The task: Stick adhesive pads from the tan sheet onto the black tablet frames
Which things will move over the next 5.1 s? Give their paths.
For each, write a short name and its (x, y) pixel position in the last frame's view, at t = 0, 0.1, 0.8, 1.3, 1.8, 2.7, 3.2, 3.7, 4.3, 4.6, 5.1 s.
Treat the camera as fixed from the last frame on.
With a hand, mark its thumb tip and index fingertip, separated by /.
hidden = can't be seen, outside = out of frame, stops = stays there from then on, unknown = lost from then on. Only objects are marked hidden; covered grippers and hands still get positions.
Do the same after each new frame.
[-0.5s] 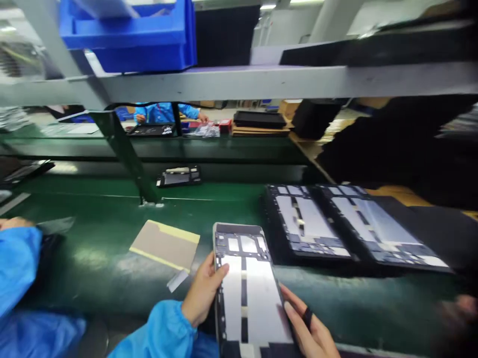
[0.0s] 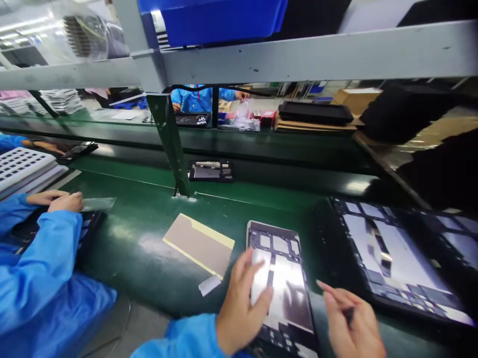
black tablet frame: (279, 288) (271, 265) stops
dark foam pad with grey edge: (270, 229) (247, 244) stops
black tweezers: (345, 311) (334, 288) (201, 214) (226, 213) (341, 318) (295, 306) (289, 312) (300, 318) (301, 316) (300, 316) (234, 233)
left hand: (262, 282)/(258, 259) (231, 274)/(237, 266) (196, 247)/(191, 228) (194, 245)/(190, 232) (263, 325)/(255, 303) (261, 310)/(256, 290) (260, 309)/(260, 296) (268, 329)/(273, 324) (269, 329)/(274, 324) (270, 329)/(273, 321) (201, 254)/(202, 243)
right hand: (323, 293)/(317, 287) (321, 270)/(305, 274) (192, 217)/(199, 216) (214, 217)/(218, 215) (320, 304)/(323, 306) (279, 312)/(279, 309) (277, 315)/(274, 315) (282, 316)/(280, 317) (282, 317)/(281, 318) (282, 315)/(282, 315) (221, 237)/(224, 235)

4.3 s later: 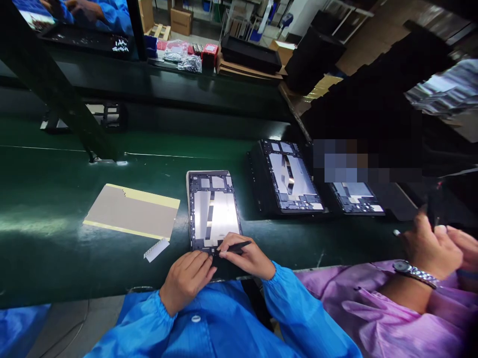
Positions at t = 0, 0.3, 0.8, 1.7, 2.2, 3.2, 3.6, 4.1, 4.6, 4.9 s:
small white sticker strip: (156, 250) (156, 250) (156, 250) (156, 250) (156, 250) (156, 250) (155, 252) (164, 264) stops
black tweezers: (235, 248) (235, 247) (172, 195) (191, 192) (244, 241) (255, 236) (209, 250) (191, 272) (188, 272) (200, 270)
left hand: (213, 267)/(216, 262) (213, 267)/(215, 260) (139, 229)/(138, 216) (127, 226)/(125, 216) (219, 254)/(219, 251) (228, 264)/(231, 254) (154, 259)/(149, 248) (160, 269)/(157, 266) (158, 264)/(159, 256) (163, 271)/(165, 272)
right hand: (221, 255)/(221, 255) (221, 254)/(222, 253) (155, 204)/(162, 200) (173, 203)/(175, 200) (232, 250)/(230, 249) (249, 242)/(247, 240) (191, 257)/(190, 255) (176, 262)/(164, 259) (183, 272)/(170, 269) (184, 271)/(178, 269)

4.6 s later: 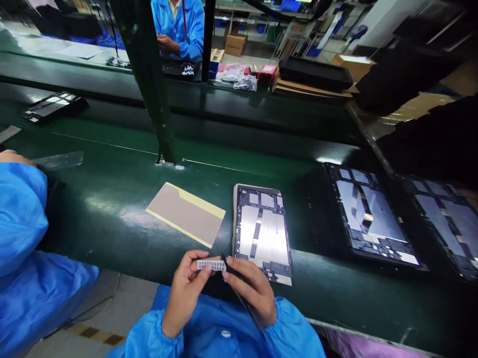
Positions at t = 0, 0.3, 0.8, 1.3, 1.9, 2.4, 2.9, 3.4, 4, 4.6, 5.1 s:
small white sticker strip: (211, 266) (214, 268) (210, 256) (209, 256) (201, 251) (202, 242) stops
black tweezers: (240, 283) (259, 286) (260, 272) (258, 278) (282, 287) (308, 304) (306, 302) (305, 301) (304, 302) (305, 302) (331, 299)
left hand: (209, 265)/(206, 257) (214, 274)/(213, 276) (210, 262)/(202, 239) (217, 262)/(212, 259) (204, 258)/(195, 248) (259, 273)/(261, 273) (258, 273)/(259, 273) (257, 275)/(261, 275) (256, 276)/(264, 276) stops
right hand: (233, 281)/(225, 274) (240, 281)/(236, 278) (242, 270)/(240, 265) (238, 272)/(237, 269) (263, 281)/(264, 278) (285, 287)/(283, 286) (283, 285)/(282, 284) (282, 285)/(280, 284) (281, 285)/(280, 285) (281, 285)/(279, 284) (324, 289)/(305, 287)

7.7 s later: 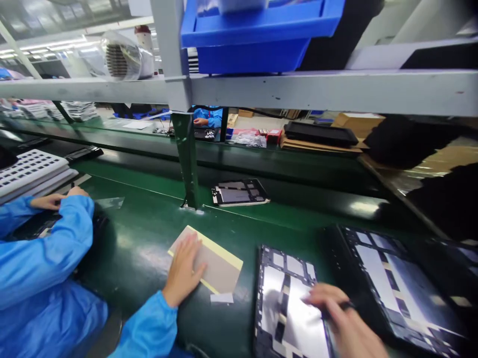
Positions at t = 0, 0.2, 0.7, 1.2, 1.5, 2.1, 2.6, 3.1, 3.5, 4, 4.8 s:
tan adhesive sheet with yellow edges: (207, 261) (211, 258) (213, 261) (213, 261) (211, 257) (205, 249) stops
black tweezers: (336, 306) (227, 238) (206, 226) (205, 227) (222, 226) outside outside outside outside outside outside
left hand: (206, 268)/(207, 252) (200, 256)/(193, 240) (204, 259)/(195, 243) (204, 259)/(195, 243) (202, 255)/(193, 241) (292, 346)/(291, 340) (289, 340)/(292, 335) stops
right hand: (304, 288)/(290, 293) (220, 237)/(220, 244) (198, 232)/(204, 226) (196, 233)/(202, 228) (215, 233)/(221, 229) outside outside outside outside stops

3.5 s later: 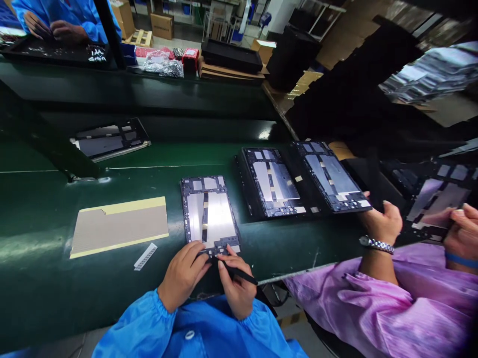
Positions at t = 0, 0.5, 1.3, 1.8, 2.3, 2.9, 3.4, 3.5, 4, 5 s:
tan adhesive sheet with yellow edges: (119, 226) (119, 226) (119, 226) (119, 226) (119, 226) (119, 226) (119, 226) (119, 226) (130, 232) (130, 232)
black tweezers: (238, 272) (238, 272) (239, 279) (236, 281) (234, 269) (231, 256) (239, 245) (240, 241) (118, 201) (108, 200)
left hand: (206, 262)/(209, 258) (206, 261)/(209, 257) (207, 261)/(209, 257) (206, 261)/(210, 257) (205, 260)/(207, 259) (204, 260)/(208, 258) (209, 266)/(212, 259) (210, 266)/(213, 259) (121, 238)/(113, 224) (122, 239)/(114, 226)

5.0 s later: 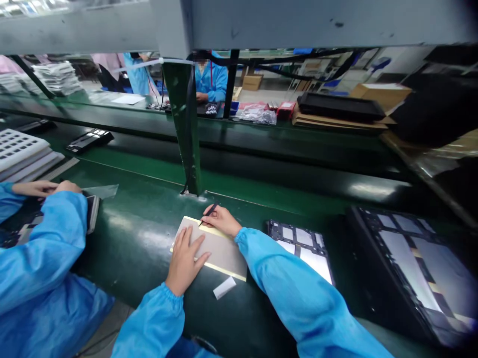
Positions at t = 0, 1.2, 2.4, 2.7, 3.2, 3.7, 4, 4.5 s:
small white sticker strip: (224, 287) (224, 287) (223, 285) (226, 285) (224, 280) (237, 288) stops
black tweezers: (208, 214) (369, 341) (311, 309) (287, 299) (289, 309) (302, 328) stops
left hand: (206, 252)/(204, 236) (313, 338)/(310, 332) (230, 294)/(227, 279) (224, 284)/(226, 289) (230, 280)/(230, 287) (252, 301)/(242, 294) (254, 301)/(242, 295) (251, 297)/(238, 291)
right hand: (198, 219)/(204, 214) (352, 347)/(342, 337) (290, 309)/(287, 301) (265, 299)/(267, 291) (268, 306)/(271, 299) (282, 322)/(284, 315) (280, 322)/(282, 315) (283, 326)/(287, 324)

